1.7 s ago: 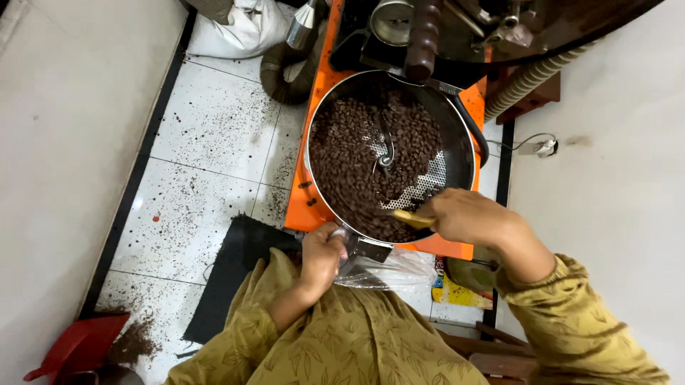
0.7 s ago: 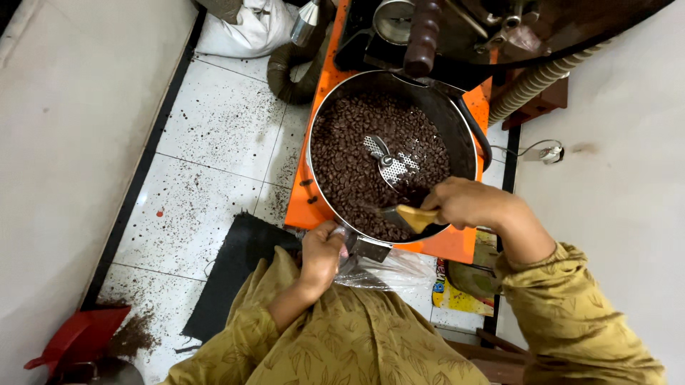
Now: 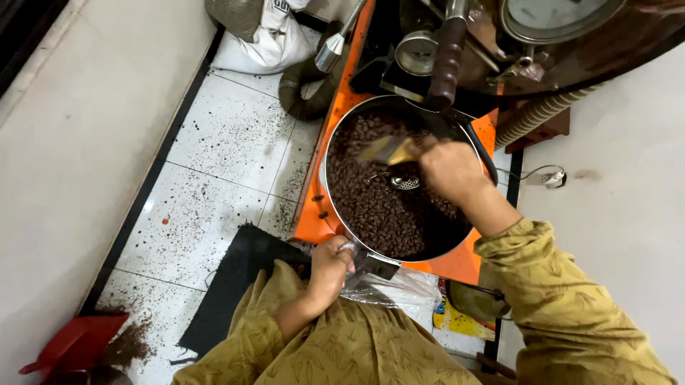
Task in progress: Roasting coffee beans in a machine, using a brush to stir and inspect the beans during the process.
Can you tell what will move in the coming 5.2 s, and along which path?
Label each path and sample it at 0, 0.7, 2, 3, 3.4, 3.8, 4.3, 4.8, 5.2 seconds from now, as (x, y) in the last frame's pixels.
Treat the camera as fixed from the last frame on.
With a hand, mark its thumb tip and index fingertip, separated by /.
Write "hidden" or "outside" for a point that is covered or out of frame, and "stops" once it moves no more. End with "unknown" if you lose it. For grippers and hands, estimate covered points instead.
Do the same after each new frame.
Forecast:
wooden-handled paintbrush: (394, 151) (427, 229) (405, 204) (430, 220) (426, 223) (416, 234) (419, 226) (449, 171) (420, 234)
right hand: (429, 163)/(424, 161) (452, 239)/(448, 237) (457, 221)/(454, 218) (472, 236)/(473, 239) (474, 237)/(470, 237) (448, 232)/(444, 239) (462, 231)/(451, 226) (482, 188)/(486, 190) (448, 241)/(446, 241)

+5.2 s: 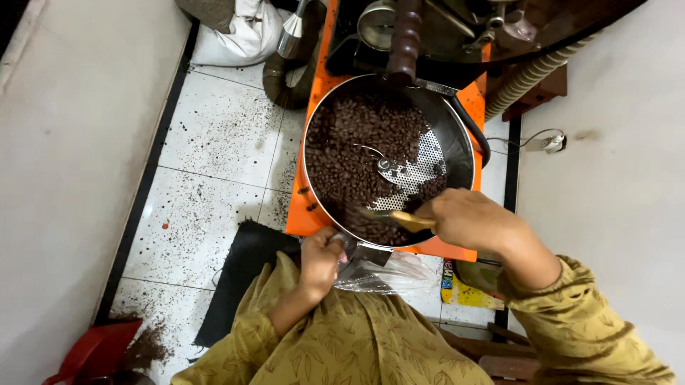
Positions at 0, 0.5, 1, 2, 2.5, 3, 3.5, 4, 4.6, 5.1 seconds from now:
wooden-handled paintbrush: (404, 219) (403, 224) (391, 210) (407, 122) (409, 215) (395, 223) (353, 150) (432, 173) (417, 199) (410, 206)
right hand: (432, 224)/(432, 224) (431, 220)/(425, 218) (433, 217)/(435, 215) (445, 132)/(449, 138) (453, 220)/(455, 232) (441, 227)/(448, 236) (394, 149)/(376, 146) (470, 185)/(474, 187) (466, 200)/(468, 213) (459, 212)/(456, 218)

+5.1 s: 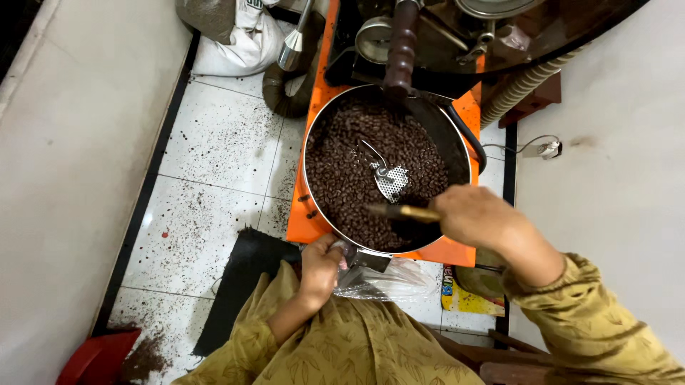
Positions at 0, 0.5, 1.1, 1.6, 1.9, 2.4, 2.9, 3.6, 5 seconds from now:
wooden-handled paintbrush: (407, 212) (365, 205) (417, 137) (403, 223) (415, 208) (413, 208) (390, 213) (410, 134) (402, 230)
right hand: (455, 217)/(452, 224) (411, 206)/(380, 196) (449, 150)/(451, 150) (445, 231)/(442, 241) (464, 213)/(465, 223) (460, 214)/(460, 224) (440, 216)/(418, 209) (443, 147)/(445, 153) (445, 228)/(444, 243)

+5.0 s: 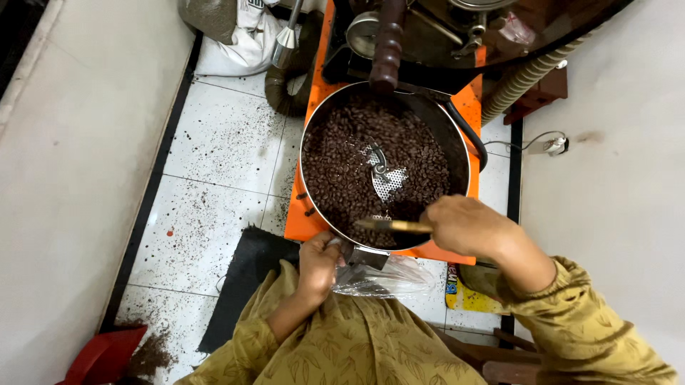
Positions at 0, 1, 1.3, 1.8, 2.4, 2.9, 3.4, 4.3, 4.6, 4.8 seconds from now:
wooden-handled paintbrush: (395, 226) (419, 137) (418, 192) (414, 199) (396, 223) (352, 200) (411, 133) (406, 213) (415, 198) (404, 222)
right hand: (438, 224)/(437, 239) (450, 147)/(453, 151) (459, 204)/(466, 212) (463, 208)/(464, 225) (443, 225)/(444, 244) (390, 199)/(366, 190) (434, 141)/(440, 145) (447, 217)/(451, 233) (467, 205)/(471, 220) (454, 221)/(457, 241)

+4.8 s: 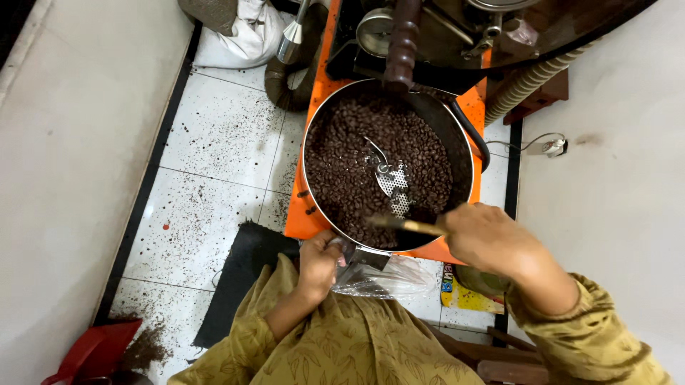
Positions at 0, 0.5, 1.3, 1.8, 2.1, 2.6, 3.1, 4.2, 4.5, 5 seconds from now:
wooden-handled paintbrush: (408, 225) (351, 173) (425, 208) (402, 226) (415, 214) (356, 202) (400, 120) (428, 198) (413, 222) (396, 199)
right hand: (458, 225)/(461, 245) (390, 167)/(367, 160) (474, 224)/(478, 235) (454, 230)/(452, 246) (464, 224)/(465, 242) (399, 205)/(377, 198) (427, 137)/(430, 137) (484, 219)/(475, 225) (463, 230)/(459, 237) (449, 219)/(421, 202)

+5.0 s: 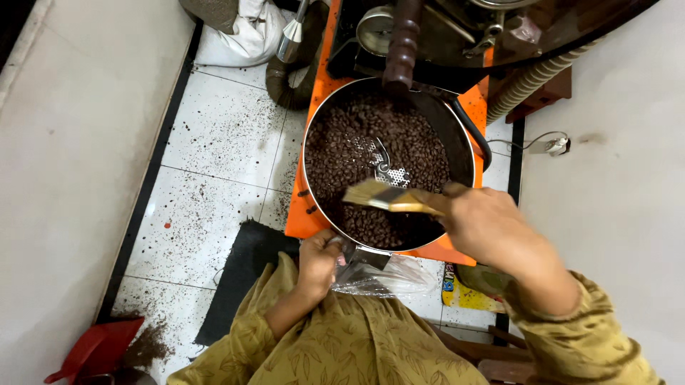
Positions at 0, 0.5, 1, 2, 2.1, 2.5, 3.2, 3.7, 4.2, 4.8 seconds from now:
wooden-handled paintbrush: (394, 198) (387, 126) (428, 196) (401, 227) (399, 231) (393, 226) (423, 135) (421, 212) (410, 206) (391, 226)
right hand: (447, 218)/(418, 201) (418, 143)/(413, 137) (478, 214)/(478, 224) (455, 239)/(453, 252) (449, 232)/(445, 248) (452, 225)/(442, 240) (459, 146)/(459, 150) (475, 230)/(474, 239) (454, 214)/(457, 229) (447, 225)/(441, 242)

